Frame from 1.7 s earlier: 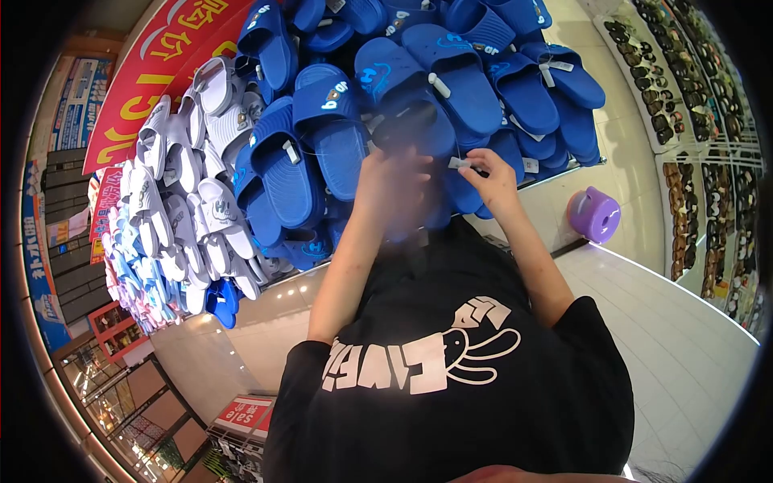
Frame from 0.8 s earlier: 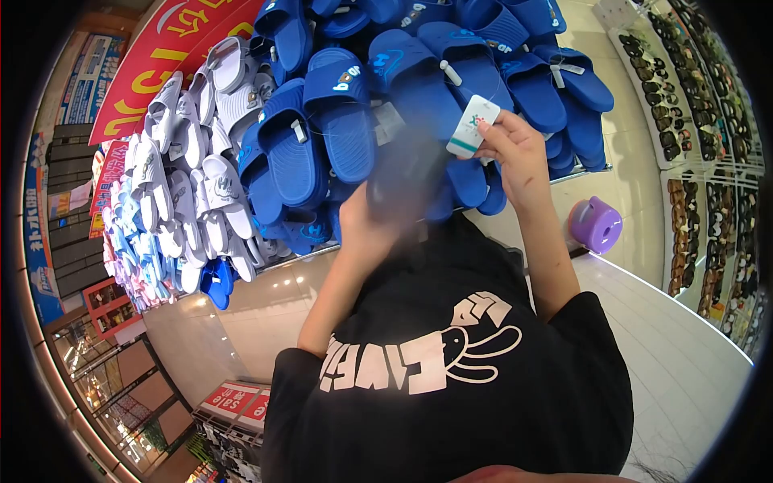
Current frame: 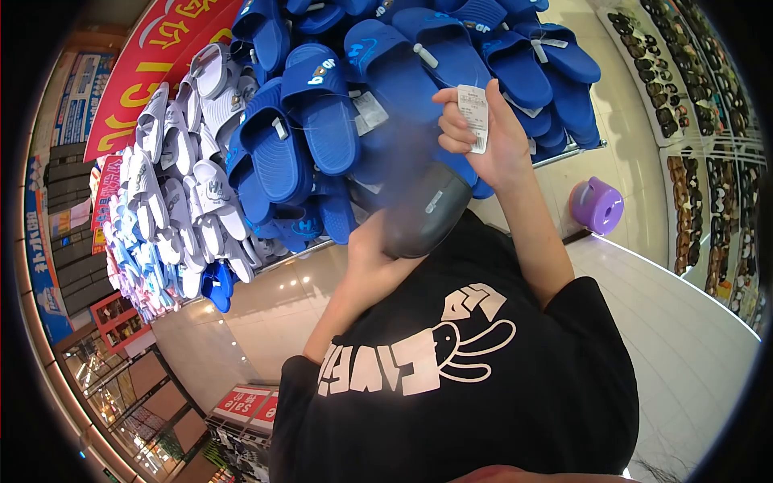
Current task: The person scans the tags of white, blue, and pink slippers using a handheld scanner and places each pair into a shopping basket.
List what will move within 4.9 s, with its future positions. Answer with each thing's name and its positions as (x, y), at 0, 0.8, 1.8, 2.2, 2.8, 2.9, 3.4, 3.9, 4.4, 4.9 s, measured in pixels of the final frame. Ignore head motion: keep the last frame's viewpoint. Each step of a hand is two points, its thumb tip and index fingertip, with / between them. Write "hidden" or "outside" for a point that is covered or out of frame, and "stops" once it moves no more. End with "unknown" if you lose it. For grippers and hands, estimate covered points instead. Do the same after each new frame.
black handheld barcode scanner: (426, 209) (427, 165) (358, 290) (378, 364) (425, 419) (424, 426) (416, 412) (434, 423) (463, 408) (472, 411)
black shopping basket with blue handle: hidden hidden (498, 298) (498, 298) (489, 297) (488, 301) (477, 310) (473, 337) (471, 328) (463, 334)
pair of white slippers: hidden hidden hidden (463, 319) (470, 327) (467, 334) (457, 350) (452, 379) (468, 364) (459, 371)
pair of light blue slippers: hidden hidden hidden (445, 330) (459, 337) (456, 344) (443, 348) (441, 369) (451, 350) (450, 355)
white paper tag of dark blue slippers: (472, 118) (445, 99) hidden hidden hidden hidden hidden hidden hidden hidden
left hand: (427, 245)/(416, 217) (427, 211)/(419, 184) (355, 315)/(349, 295) (367, 374)/(373, 359) (412, 428)/(414, 417) (411, 435)/(413, 424) (410, 416)/(408, 405) (420, 423)/(424, 417) (447, 410)/(446, 400) (464, 412)/(462, 408)
right hand: (493, 79)/(446, 99) (458, 63)/(412, 76) (447, 205)/(465, 188) (458, 341)/(461, 339) (508, 390)/(503, 387) (515, 389)/(509, 386) (479, 389)/(476, 388) (461, 407)/(471, 402) (477, 403)/(477, 398) (498, 391)/(493, 390)

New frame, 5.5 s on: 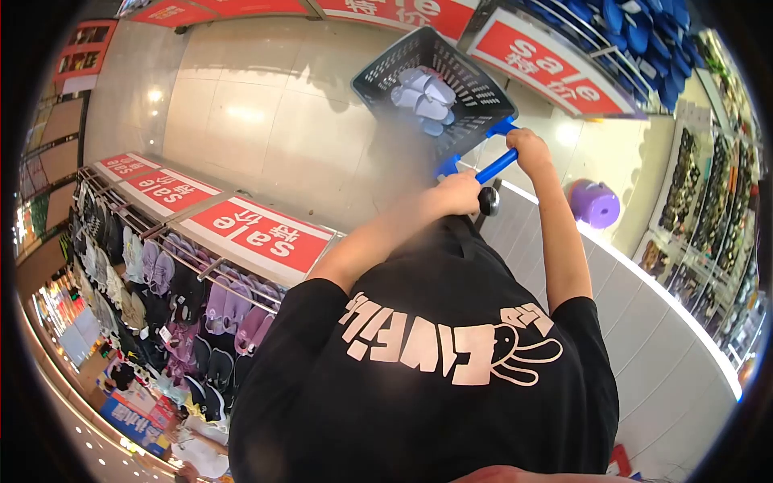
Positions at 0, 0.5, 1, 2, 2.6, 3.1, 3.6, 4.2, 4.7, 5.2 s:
black handheld barcode scanner: (484, 200) (466, 132) (416, 70) (371, 66) (365, 101) (364, 75) (359, 74) (303, 34) outside outside
black shopping basket with blue handle: (435, 97) (388, 63) (337, 36) (320, 35) (332, 57) stops
pair of white slippers: (424, 92) (370, 59) (328, 32) (303, 38) (323, 61) (344, 70) (345, 73) (320, 54) outside hidden
pair of light blue slippers: (429, 118) (382, 93) (349, 70) (336, 73) (346, 83) stops
left hand: (473, 212)/(470, 195) (455, 149)/(452, 134) (411, 78)/(400, 75) (383, 76)/(369, 73) (374, 93)/(368, 102) (366, 78)/(358, 88) (364, 75)/(355, 84) (313, 32)/(298, 38) outside outside
right hand: (519, 146)/(515, 148) (482, 78)/(479, 81) (414, 24)/(411, 26) (394, 22)/(389, 20) (332, 54)/(338, 56) (336, 69)/(336, 70) (334, 65)/(336, 60) (315, 45)/(316, 44) outside unknown

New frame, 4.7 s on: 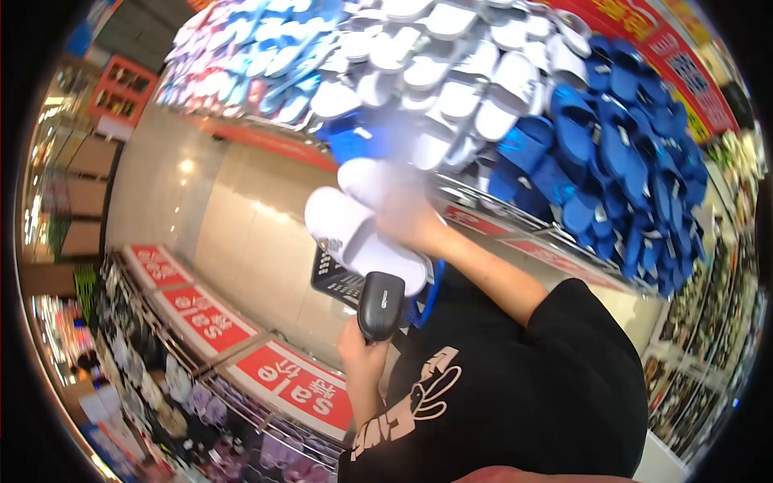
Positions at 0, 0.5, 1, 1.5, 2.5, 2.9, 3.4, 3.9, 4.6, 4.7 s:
black handheld barcode scanner: (380, 305) (418, 215) (485, 110) (486, 140) (476, 137) (496, 109) (502, 121) (420, 218) (427, 256) (424, 257)
black shopping basket with blue handle: (350, 275) (350, 275) (350, 275) (350, 275) (350, 275) (350, 275) (350, 275) (350, 275) (360, 248) (359, 246)
pair of white slippers: (368, 223) (512, 74) (520, 69) (519, 71) (522, 78) stops
pair of light blue slippers: (383, 266) (383, 266) (383, 266) (383, 266) (383, 266) (383, 266) (383, 266) (383, 266) (373, 253) (371, 251)
left hand: (391, 328)/(372, 312) (423, 238)/(408, 218) (485, 129)/(478, 108) (488, 159)/(481, 145) (479, 158)/(472, 147) (501, 130)/(490, 117) (503, 141)/(492, 126) (429, 237)/(419, 231) (436, 268)/(427, 272) (436, 274)/(428, 275)
right hand: (381, 223)/(392, 215) (524, 65)/(532, 71) (528, 57)/(536, 62) (518, 90)/(527, 95) (523, 81)/(521, 70) (524, 78)/(521, 68) (514, 93)/(514, 80) (424, 180)/(413, 173) (417, 220)/(415, 219) (419, 223)/(415, 222)

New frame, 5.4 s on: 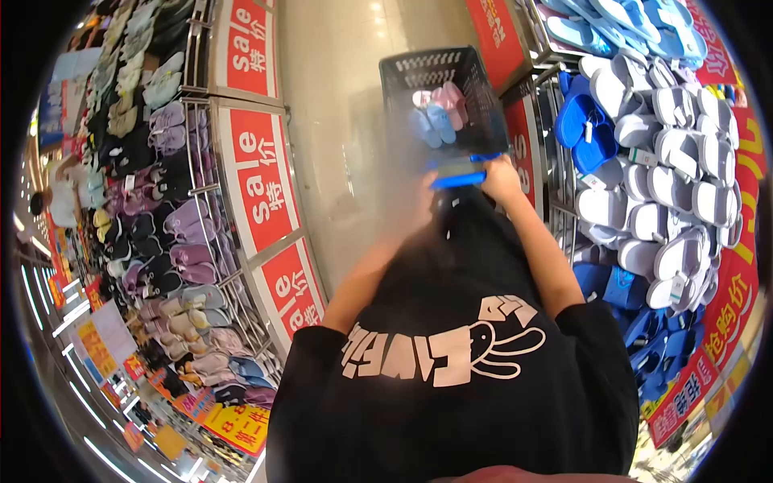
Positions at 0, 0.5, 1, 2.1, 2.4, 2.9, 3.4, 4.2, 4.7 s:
black handheld barcode scanner: (451, 208) (433, 106) (441, 27) (375, 6) outside (412, 1) outside outside outside
black shopping basket with blue handle: (442, 109) (442, 41) outside outside stops
pair of light blue slippers: (432, 124) (432, 63) (426, 10) (420, 12) (420, 12) (429, 23) outside outside outside
left hand: (431, 199)/(432, 180) (420, 96)/(424, 82) (429, 30)/(427, 20) (365, 7)/(378, 11) outside/(406, 1) (411, 2)/(411, 8) outside outside outside
right hand: (488, 179)/(487, 174) (470, 92)/(475, 87) (474, 26)/(472, 26) (417, 46)/(419, 49) (432, 47)/(434, 54) (431, 49)/(430, 52) outside outside (646, 7)/(644, 1)

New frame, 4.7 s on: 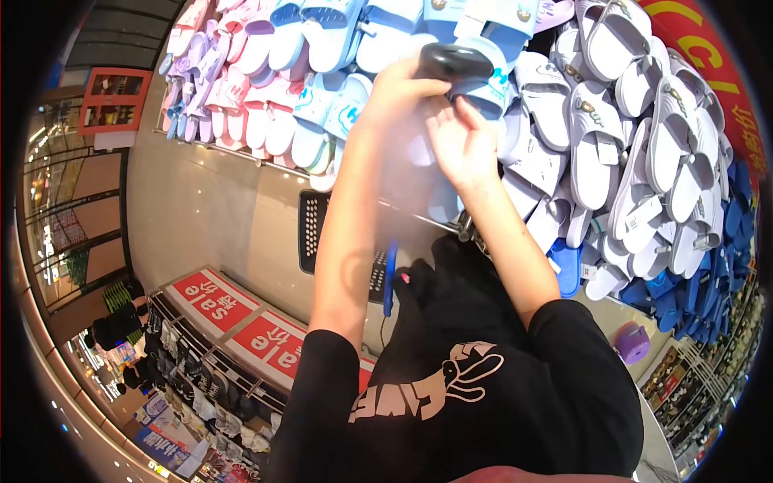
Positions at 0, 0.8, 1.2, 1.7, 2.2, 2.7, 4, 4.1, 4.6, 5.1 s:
black handheld barcode scanner: (453, 65) (384, 208) (412, 228) (401, 211) (414, 205) (402, 215) (427, 223) (427, 223) (407, 248) (344, 217)
pair of light blue slippers: (453, 85) (443, 102) (443, 102) (443, 102) (443, 102) (443, 102) (443, 102) (443, 102) (445, 99) (430, 97)
left hand: (442, 83)/(442, 61) (371, 235)/(374, 205) (402, 264)/(407, 245) (397, 245)/(410, 231) (410, 237)/(419, 220) (404, 248)/(410, 232) (435, 271)/(427, 251) (434, 268)/(426, 247) (417, 284)/(411, 262) (358, 252)/(356, 239)
right hand: (462, 98)/(447, 83) (507, 175)/(497, 160) (478, 136)/(491, 146) (464, 119)/(477, 112) (457, 140)/(468, 114) (454, 138)/(461, 115) (458, 133)/(452, 121) (457, 133)/(451, 121) (451, 118)/(479, 106) (422, 97)/(446, 114)

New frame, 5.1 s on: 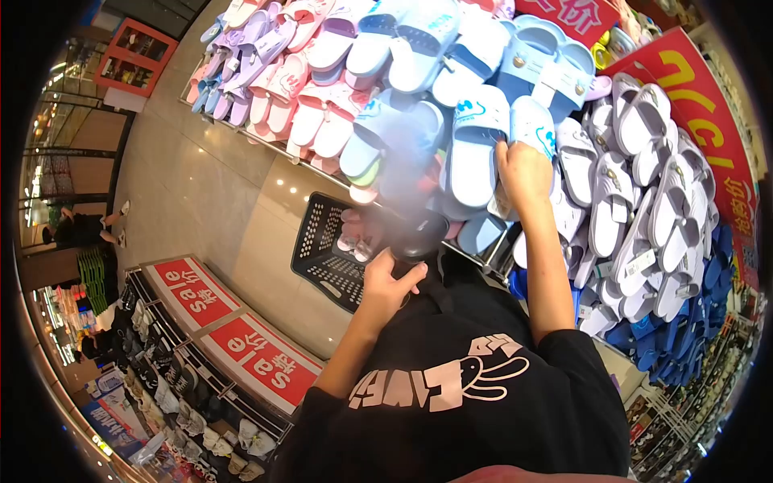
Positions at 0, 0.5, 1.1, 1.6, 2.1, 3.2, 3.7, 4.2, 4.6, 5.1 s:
black handheld barcode scanner: (414, 232) (344, 206) (320, 202) (325, 142) (330, 146) (393, 320) (392, 367) (378, 346) (354, 319) (325, 301)
black shopping basket with blue handle: (338, 248) (338, 248) (338, 248) (338, 248) (338, 248) (338, 248) (338, 248) (336, 235) (337, 235) (324, 223)
pair of light blue slippers: (501, 142) (387, 130) (399, 140) (396, 131) (387, 123) (393, 142) stops
left hand: (424, 265)/(420, 254) (350, 228)/(350, 222) (326, 210)/(332, 200) (340, 156)/(333, 150) (343, 162)/(334, 152) (400, 336)/(386, 321) (399, 373)/(394, 374) (385, 353)/(358, 335) (365, 340)/(341, 308) (329, 311)/(303, 288)
right hand: (501, 142)/(512, 160) (374, 140)/(388, 150) (389, 160)/(394, 163) (377, 157)/(379, 158) (365, 169)/(376, 160) (420, 284)/(422, 283) (416, 299)/(420, 295) (378, 274)/(361, 264) (369, 275)/(365, 262) (334, 263)/(329, 249)

